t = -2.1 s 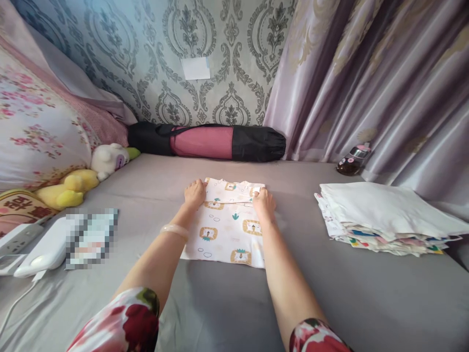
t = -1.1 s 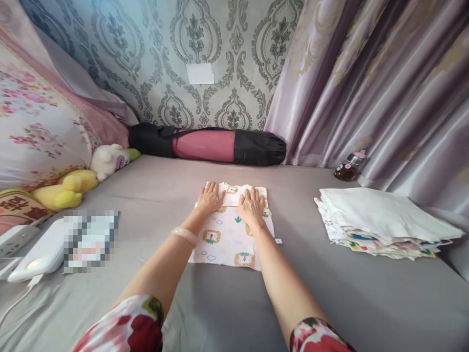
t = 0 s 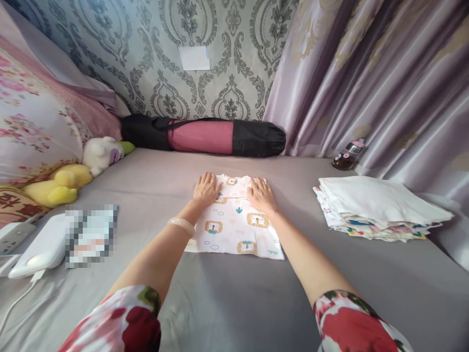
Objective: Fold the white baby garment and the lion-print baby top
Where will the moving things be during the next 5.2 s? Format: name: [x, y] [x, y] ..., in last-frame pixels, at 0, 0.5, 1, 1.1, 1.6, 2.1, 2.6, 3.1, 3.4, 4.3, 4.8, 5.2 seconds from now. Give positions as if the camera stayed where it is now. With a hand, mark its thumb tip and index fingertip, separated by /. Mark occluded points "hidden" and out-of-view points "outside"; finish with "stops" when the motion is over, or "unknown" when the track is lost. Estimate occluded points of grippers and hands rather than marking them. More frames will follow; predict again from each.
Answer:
left hand: [221, 184]/[216, 177] [215, 200]/[213, 188] [226, 219]/[226, 203] [234, 234]/[234, 214] [213, 242]/[218, 231] [187, 232]/[183, 223] [194, 236]/[194, 224] [186, 234]/[191, 226] [186, 235]/[191, 232] [194, 213]/[192, 221] [200, 195]/[200, 195] [202, 192]/[201, 194]
right hand: [250, 187]/[252, 179] [247, 202]/[246, 191] [242, 216]/[240, 201] [239, 228]/[236, 211] [255, 261]/[243, 250] [283, 241]/[277, 236] [272, 254]/[268, 241] [280, 246]/[270, 239] [283, 249]/[269, 242] [277, 224]/[279, 229] [273, 200]/[274, 201] [272, 198]/[273, 199]

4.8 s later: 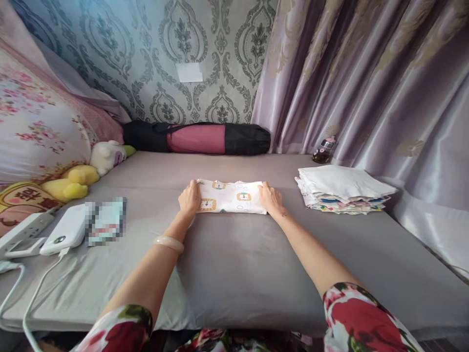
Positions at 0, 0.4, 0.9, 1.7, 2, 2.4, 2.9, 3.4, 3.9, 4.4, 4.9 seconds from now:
left hand: [198, 185]/[198, 187] [199, 183]/[199, 186] [201, 185]/[198, 187] [227, 194]/[225, 184] [226, 195]/[226, 185] [227, 194]/[225, 185] [225, 194]/[220, 185] [217, 192]/[211, 186] [209, 189]/[203, 183] [209, 189]/[201, 184] [216, 192]/[210, 185]
right hand: [260, 187]/[261, 189] [259, 185]/[261, 187] [260, 187]/[262, 188] [230, 196]/[228, 186] [230, 196]/[227, 186] [230, 196]/[227, 187] [229, 194]/[231, 186] [235, 193]/[238, 185] [244, 189]/[253, 183] [245, 190]/[253, 184] unknown

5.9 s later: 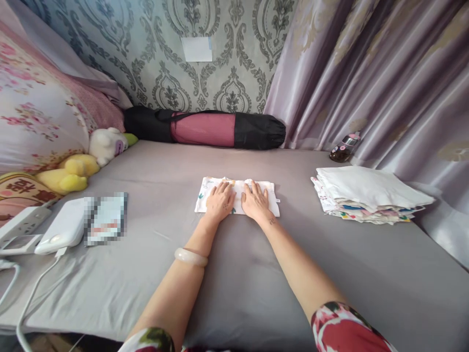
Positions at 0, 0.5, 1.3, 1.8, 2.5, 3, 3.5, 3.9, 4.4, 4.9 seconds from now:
left hand: [233, 193]/[233, 185] [201, 186]/[204, 181] [193, 187]/[193, 182] [190, 184]/[189, 181] [203, 183]/[207, 178] [216, 192]/[224, 183] [230, 193]/[229, 184] [230, 194]/[229, 184] [230, 194]/[229, 184] [223, 188]/[218, 180]
right hand: [243, 193]/[244, 184] [224, 192]/[230, 181] [212, 189]/[219, 180] [198, 190]/[202, 181] [216, 190]/[217, 180] [222, 192]/[221, 182] [237, 193]/[237, 184] [238, 193]/[238, 183] [247, 191]/[250, 182] [258, 189]/[264, 182]

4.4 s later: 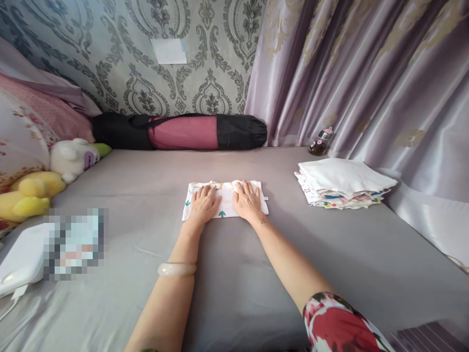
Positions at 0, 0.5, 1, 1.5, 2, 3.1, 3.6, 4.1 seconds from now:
left hand: [219, 197]/[216, 187] [210, 192]/[205, 185] [206, 188]/[205, 190] [206, 189]/[204, 186] [202, 185]/[205, 182] [194, 200]/[206, 199] [199, 202]/[207, 200] [230, 196]/[228, 186]
right hand: [235, 193]/[237, 183] [246, 189]/[252, 182] [251, 186]/[250, 187] [255, 188]/[249, 184] [255, 185]/[251, 182] [270, 200]/[261, 200] [263, 202]/[253, 202] [234, 197]/[230, 185]

